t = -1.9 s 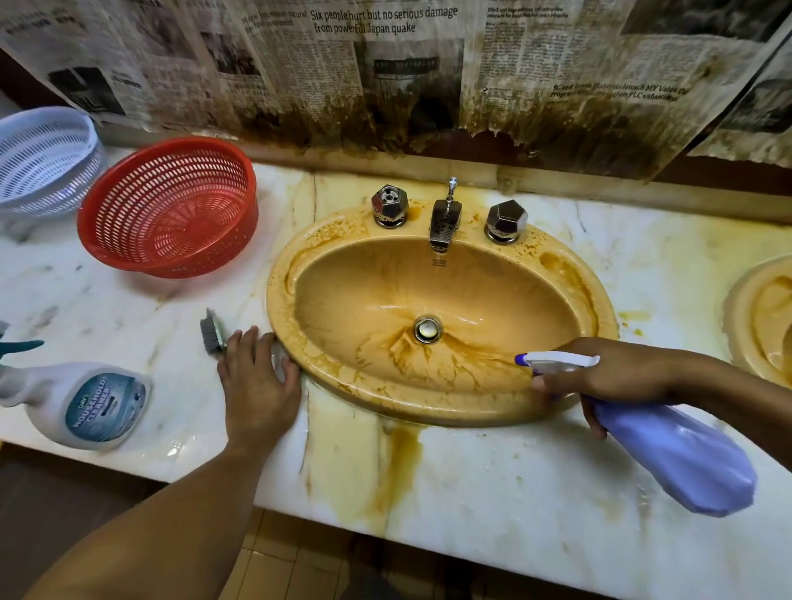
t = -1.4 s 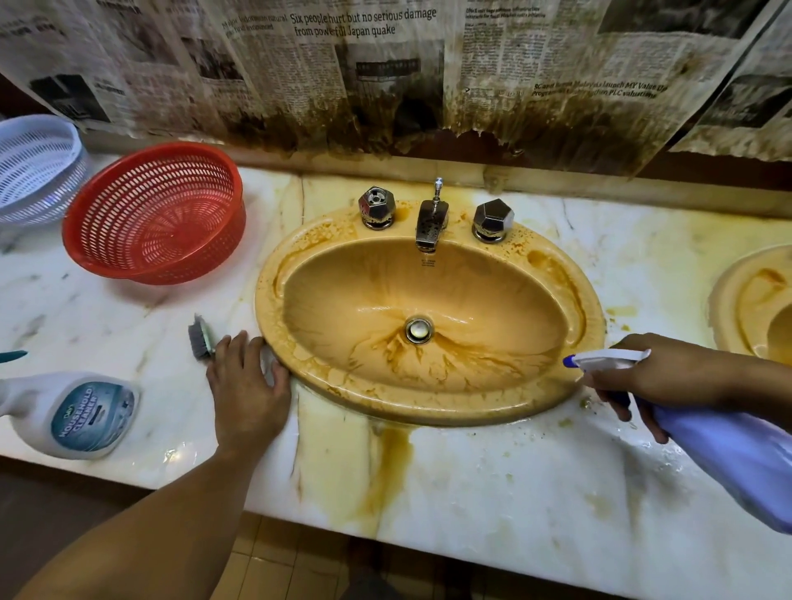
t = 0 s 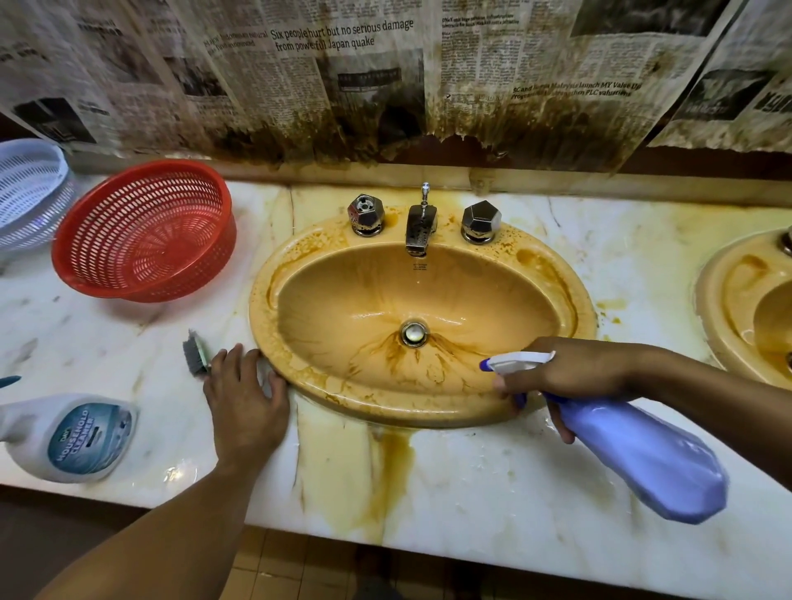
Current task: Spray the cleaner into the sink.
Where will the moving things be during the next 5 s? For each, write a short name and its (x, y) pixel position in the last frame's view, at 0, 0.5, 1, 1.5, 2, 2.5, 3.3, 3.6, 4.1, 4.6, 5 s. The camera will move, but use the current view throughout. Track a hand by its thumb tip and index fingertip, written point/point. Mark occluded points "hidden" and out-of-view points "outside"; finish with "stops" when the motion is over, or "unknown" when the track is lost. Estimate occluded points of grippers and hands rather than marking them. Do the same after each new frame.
purple spray bottle: (619, 439) (565, 433) (551, 431) (681, 424) (640, 490) (492, 519) (385, 407) (372, 394) (376, 394) (379, 408) (377, 410)
left hand: (272, 373)/(257, 357) (271, 374)/(258, 358) (270, 373)/(258, 358) (270, 372)/(258, 358) (271, 373)/(258, 357) (279, 378)/(250, 346) (392, 486)/(395, 384) (367, 463)/(390, 372) (373, 464)/(393, 402) (375, 481)/(398, 415) (377, 487)/(397, 416)
right hand: (490, 385)/(518, 404) (439, 385)/(475, 403) (434, 382)/(468, 402) (563, 375)/(603, 399) (526, 381)/(545, 408) (458, 382)/(456, 385) (389, 293)/(383, 320) (367, 273)/(382, 297) (366, 277)/(386, 294) (379, 297)/(381, 309) (370, 299)/(364, 328)

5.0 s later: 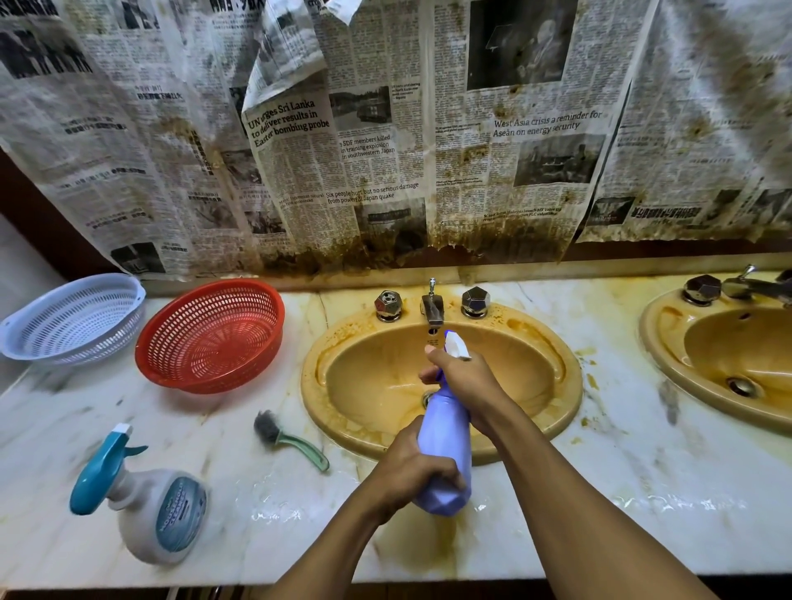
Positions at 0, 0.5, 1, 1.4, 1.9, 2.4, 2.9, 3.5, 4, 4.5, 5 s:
purple spray bottle: (445, 429) (466, 434) (501, 415) (506, 403) (511, 406) (513, 414) (516, 429) (475, 431) (516, 439) (468, 438) (409, 434)
left hand: (462, 479)/(459, 434) (485, 480)/(479, 439) (518, 457)/(512, 421) (521, 448)/(520, 415) (530, 448)/(525, 413) (536, 459)/(527, 422) (536, 474)/(532, 442) (491, 481)/(491, 438) (529, 488)/(527, 459) (483, 486)/(484, 449) (414, 484)/(423, 450)
right hand: (426, 350)/(423, 373) (458, 360)/(450, 375) (491, 349)/(484, 360) (490, 327)/(484, 337) (496, 338)/(494, 356) (498, 346)/(492, 358) (508, 361)/(499, 373) (455, 347)/(458, 353) (517, 368)/(508, 373) (455, 369)/(452, 366) (393, 349)/(396, 356)

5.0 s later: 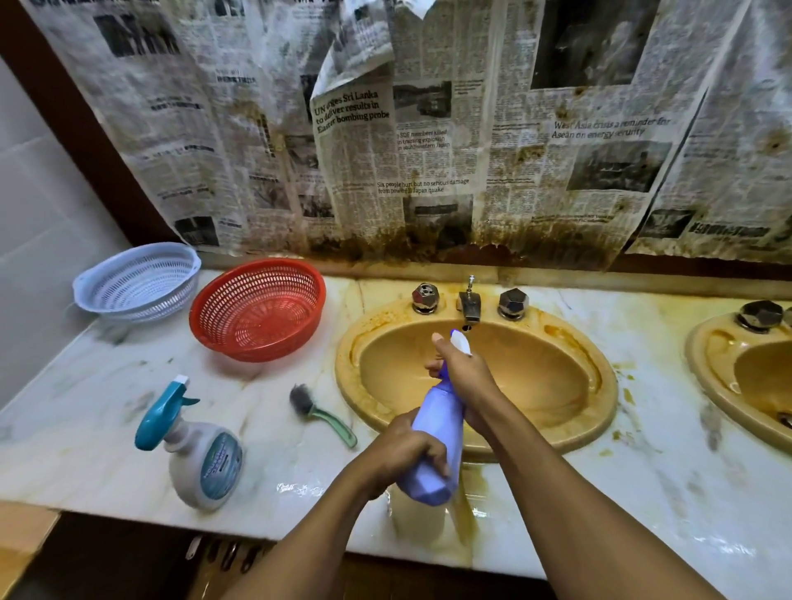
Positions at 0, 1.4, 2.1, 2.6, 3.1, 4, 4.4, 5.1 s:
purple spray bottle: (441, 421) (425, 424) (436, 412) (434, 411) (432, 416) (421, 437) (431, 446) (488, 469)
left hand: (443, 467)/(453, 437) (428, 472)/(439, 431) (441, 460)/(451, 419) (439, 459)/(449, 418) (437, 465)/(447, 423) (419, 491)/(434, 453) (438, 502)/(443, 465) (532, 527)/(507, 490)
right hand: (431, 338)/(434, 345) (414, 340)/(415, 347) (429, 343)/(418, 361) (422, 332)/(419, 348) (418, 334)/(421, 347) (415, 354)/(414, 369) (412, 360)/(415, 376) (451, 394)/(448, 388)

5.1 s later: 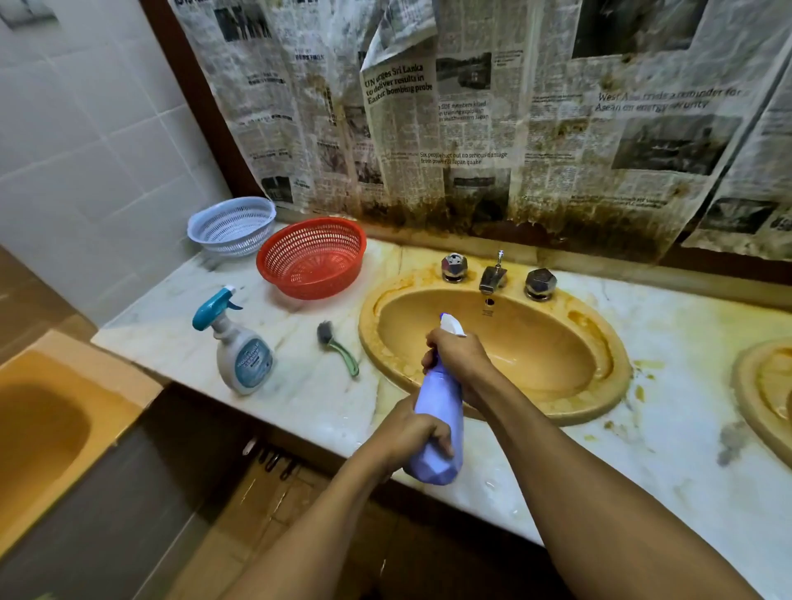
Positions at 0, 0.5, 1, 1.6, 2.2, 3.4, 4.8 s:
purple spray bottle: (439, 402) (414, 413) (426, 401) (411, 416) (406, 455) (411, 538) (433, 576)
left hand: (451, 447)/(452, 423) (424, 459)/(423, 432) (426, 449)/(428, 427) (422, 463)/(426, 433) (421, 506)/(424, 476) outside/(420, 556) outside/(439, 598)
right hand: (427, 337)/(426, 333) (394, 340)/(400, 339) (416, 326)/(423, 331) (392, 350)/(394, 357) (388, 391)/(382, 389) (401, 441)/(408, 446) (438, 464)/(431, 480)

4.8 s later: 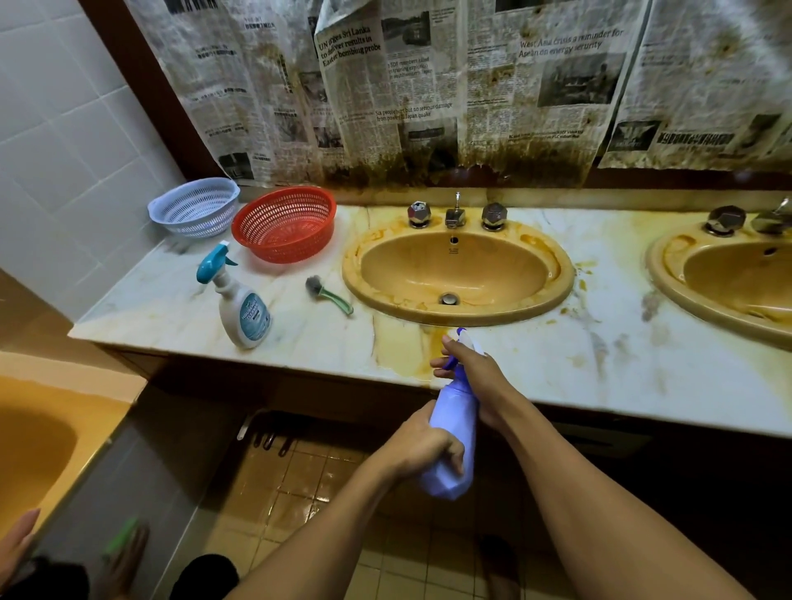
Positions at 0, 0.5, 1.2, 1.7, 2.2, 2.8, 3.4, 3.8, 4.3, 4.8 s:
purple spray bottle: (454, 417) (490, 415) (520, 408) (525, 401) (545, 395) (545, 384) (568, 369) (575, 362) (570, 347) (572, 338)
left hand: (460, 464)/(461, 433) (501, 460)/(500, 428) (529, 453)/(530, 434) (535, 444)/(530, 422) (560, 436)/(558, 411) (548, 424)/(544, 405) (572, 403)/(567, 389) (579, 394)/(576, 376) (577, 380)/(571, 369) (581, 367)/(583, 357)
right hand: (443, 340)/(439, 357) (478, 352)/(478, 366) (510, 345)/(508, 355) (518, 329)/(514, 337) (539, 336)/(537, 347) (545, 315)/(545, 318) (568, 306)/(564, 315) (578, 308)/(568, 311) (564, 290)/(561, 298) (570, 290)/(567, 292)

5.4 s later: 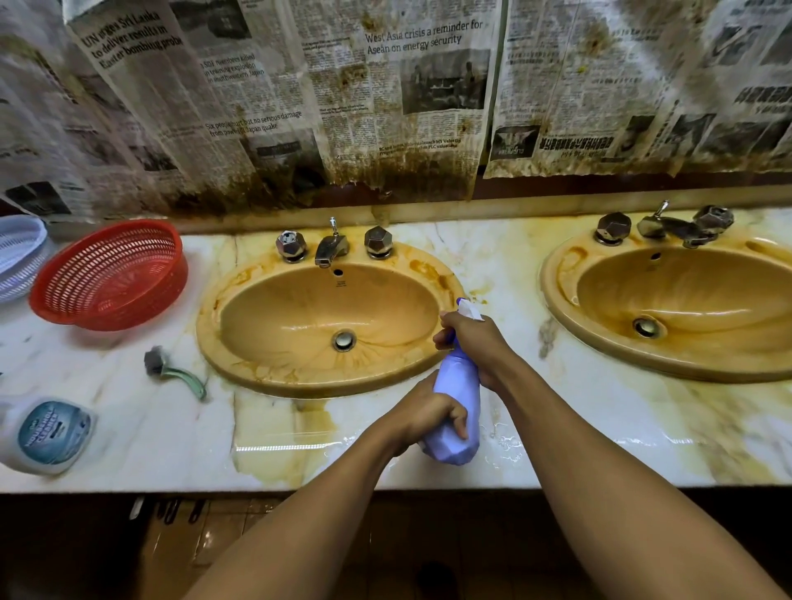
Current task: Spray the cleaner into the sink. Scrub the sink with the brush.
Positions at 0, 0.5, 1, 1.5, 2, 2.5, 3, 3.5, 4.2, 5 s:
purple spray bottle: (457, 385) (451, 373) (432, 359) (442, 364) (463, 386) (477, 392) (469, 387) (303, 333) (107, 386) (104, 372)
green-handled scrub brush: (176, 372) (176, 372) (176, 372) (176, 372) (176, 372) (176, 372) (176, 372) (176, 372) (173, 372) (277, 327)
left hand: (465, 426)/(469, 402) (465, 416)/(461, 399) (440, 395)/(448, 365) (447, 400)/(454, 372) (472, 423)/(470, 401) (487, 434)/(485, 409) (482, 429)/(481, 392) (338, 369)/(302, 332) (145, 404)/(102, 380) (189, 400)/(166, 403)
right hand: (441, 319)/(441, 328) (436, 316)/(436, 311) (417, 304)/(416, 306) (426, 293)/(438, 288) (454, 334)/(451, 342) (461, 331)/(461, 346) (442, 317)/(446, 317) (318, 304)/(302, 289) (188, 385)/(201, 376) (284, 324)/(287, 332)

